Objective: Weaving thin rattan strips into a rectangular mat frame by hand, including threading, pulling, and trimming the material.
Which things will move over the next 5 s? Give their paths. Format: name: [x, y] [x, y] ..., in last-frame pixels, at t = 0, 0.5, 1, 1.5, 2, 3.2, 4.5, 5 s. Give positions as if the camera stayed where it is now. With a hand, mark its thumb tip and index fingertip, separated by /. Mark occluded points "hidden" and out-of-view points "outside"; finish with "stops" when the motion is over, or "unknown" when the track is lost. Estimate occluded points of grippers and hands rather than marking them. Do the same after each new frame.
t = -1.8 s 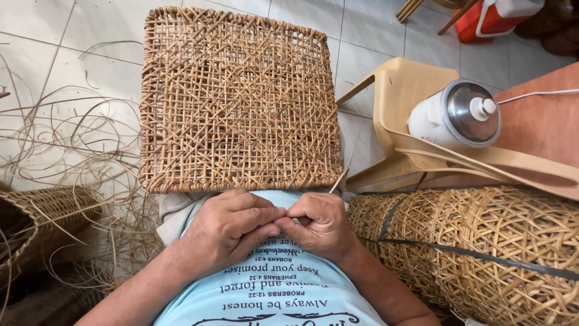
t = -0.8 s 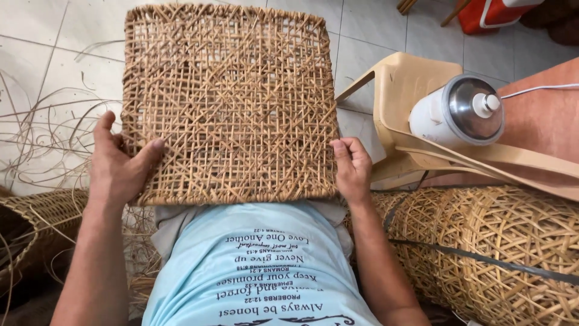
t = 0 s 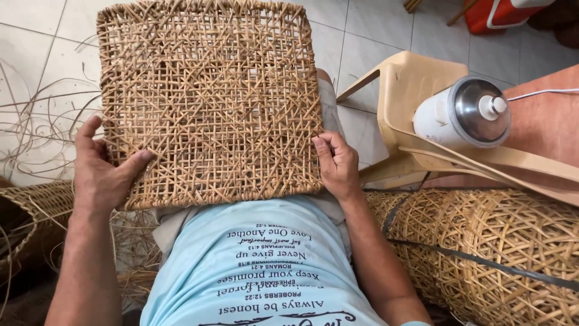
square woven rattan mat frame: [211, 103] [209, 108] [207, 107] [199, 96] [197, 91] [218, 95] [219, 108] [219, 108]
long thin rattan strip: [370, 174] [372, 173] [352, 159] [333, 146] [330, 130] hidden [368, 194] [368, 188]
left hand: [149, 153]/[96, 116] [150, 153]/[90, 116] [261, 195]/[264, 145] [254, 135]/[246, 107] [259, 134]/[245, 117] [265, 144]/[255, 126] [301, 224]/[303, 211] [304, 223]/[300, 214]
right hand: [316, 142]/[314, 144] [315, 141]/[315, 145] [327, 151]/[324, 150] [336, 151]/[326, 150] [332, 142]/[324, 133] [359, 149]/[350, 140] [306, 210]/[307, 212] [300, 213]/[308, 215]

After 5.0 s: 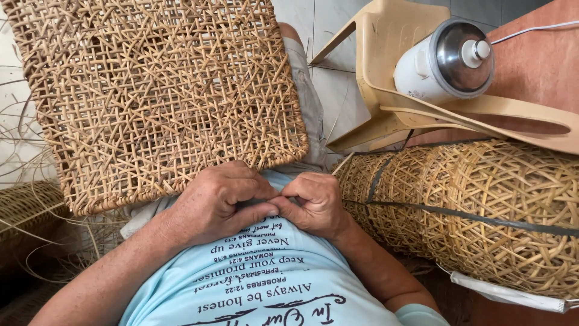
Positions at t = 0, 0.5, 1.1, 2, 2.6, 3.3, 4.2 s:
long thin rattan strip: [342, 165] [339, 167] [343, 170] [349, 173] [321, 165] [356, 215] [361, 212]
left hand: [275, 211]/[271, 201] [274, 210]/[270, 198] [275, 208]/[270, 202] [271, 197]/[268, 193] [251, 188]/[259, 193] [260, 183]/[251, 194] [272, 196]/[269, 190]
right hand: [270, 199]/[281, 200] [267, 201]/[281, 203] [271, 198]/[282, 201] [275, 197]/[274, 195] [294, 209]/[285, 167] [295, 190]/[289, 182] [301, 201]/[291, 198]

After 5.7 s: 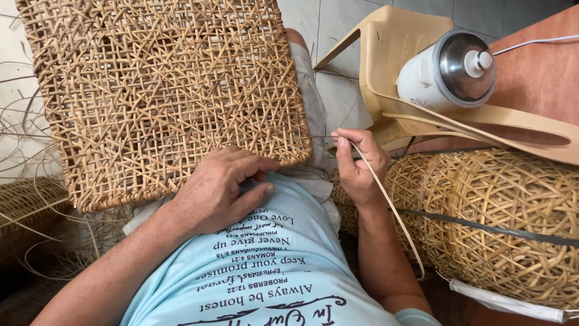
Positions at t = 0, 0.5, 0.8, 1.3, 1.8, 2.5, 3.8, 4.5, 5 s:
long thin rattan strip: [382, 188] [369, 194] [381, 171] [380, 156] [383, 158] [386, 159] [370, 155] [358, 159] [294, 45]
left hand: [271, 184]/[276, 170] [270, 186]/[274, 171] [272, 185]/[274, 172] [275, 173]/[276, 160] [292, 130]/[285, 130] [293, 134]/[285, 129] [271, 109]/[276, 104] [91, 14]/outside [271, 107]/[267, 110]
right hand: [343, 137]/[338, 130] [323, 145]/[321, 141] [327, 142]/[328, 144] [321, 139]/[321, 143] [321, 140]/[321, 144] [321, 139]/[320, 144] [311, 135]/[310, 133] [313, 138]/[310, 133] [309, 134]/[309, 135]

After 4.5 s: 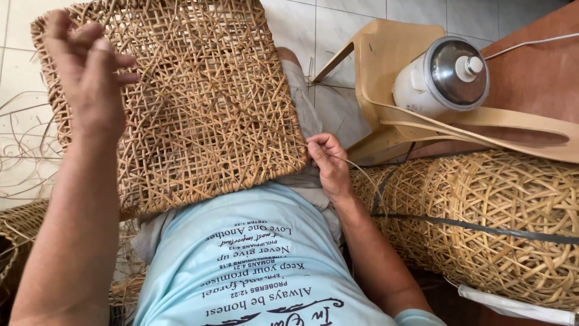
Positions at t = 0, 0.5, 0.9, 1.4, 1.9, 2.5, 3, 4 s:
long thin rattan strip: [355, 166] [289, 62] [229, 110] [196, 83] [177, 83] [176, 77] [184, 85] [181, 82]
left hand: [104, 43]/[60, 11] [269, 119]/[266, 123] [180, 79]/[185, 89] [59, 2]/[67, 11] [43, 2]/[43, 5] outside [41, 5]/[44, 9] outside/[51, 9]
right hand: [311, 148]/[308, 143] [307, 145]/[307, 145] [313, 147]/[310, 145] [314, 148]/[312, 146] [311, 153]/[310, 155] [310, 153]/[309, 155] [308, 155]/[308, 154] [315, 153]/[311, 149]

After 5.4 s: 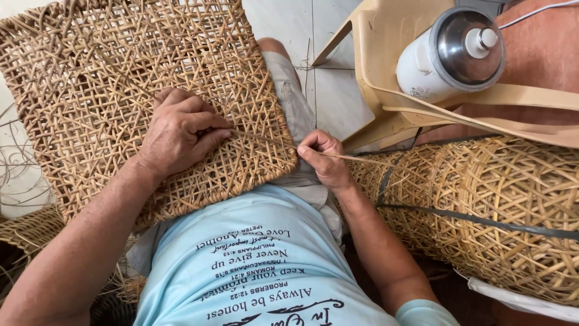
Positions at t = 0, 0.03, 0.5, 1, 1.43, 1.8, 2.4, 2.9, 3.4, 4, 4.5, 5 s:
long thin rattan strip: [253, 137] [254, 137] [219, 110] [199, 93] [296, 114] [278, 158] [322, 77] [307, 130] [415, 141] [429, 146] [440, 133] [406, 83]
left hand: [231, 133]/[226, 125] [230, 132]/[226, 125] [155, 88]/[152, 73] [148, 36]/[122, 64] [218, 100]/[199, 81] [179, 118]/[174, 122] [295, 152]/[289, 151] [252, 125]/[243, 133] [262, 129]/[261, 140] [235, 141]/[267, 138] [207, 98]/[242, 106] [285, 115]/[282, 118]
right hand: [296, 149]/[297, 151] [296, 148]/[297, 151] [308, 185]/[314, 152] [303, 146]/[287, 73] [393, 157]/[361, 170] [407, 212]/[380, 212] [300, 155]/[313, 152] [336, 132]/[334, 125] [323, 138]/[315, 130] [318, 135]/[306, 128] [320, 137]/[309, 128] [252, 126]/[237, 115]

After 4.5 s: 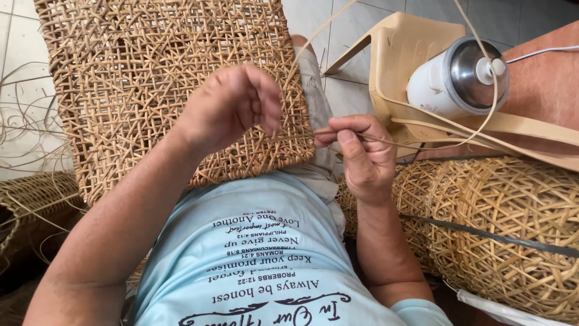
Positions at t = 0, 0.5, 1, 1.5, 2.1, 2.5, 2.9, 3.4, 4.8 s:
long thin rattan strip: [461, 142] [435, 92] [405, 55] [419, 160] [394, 110] [412, 137] [288, 73] [266, 103] [348, 99]
left hand: [248, 76]/[278, 90] [307, 110]/[304, 112] [309, 108]/[310, 113] [321, 114]/[314, 119] [316, 105]/[314, 108] [324, 144]/[318, 136] [315, 186]/[319, 178] [271, 167]/[271, 176] [294, 96]/[291, 108]
right hand: [344, 132]/[335, 122] [291, 108]/[280, 95] [397, 132]/[369, 145] [362, 144]/[353, 111] [438, 160]/[449, 145] outside [302, 104]/[279, 96] [286, 134]/[272, 144] [307, 100]/[302, 85]

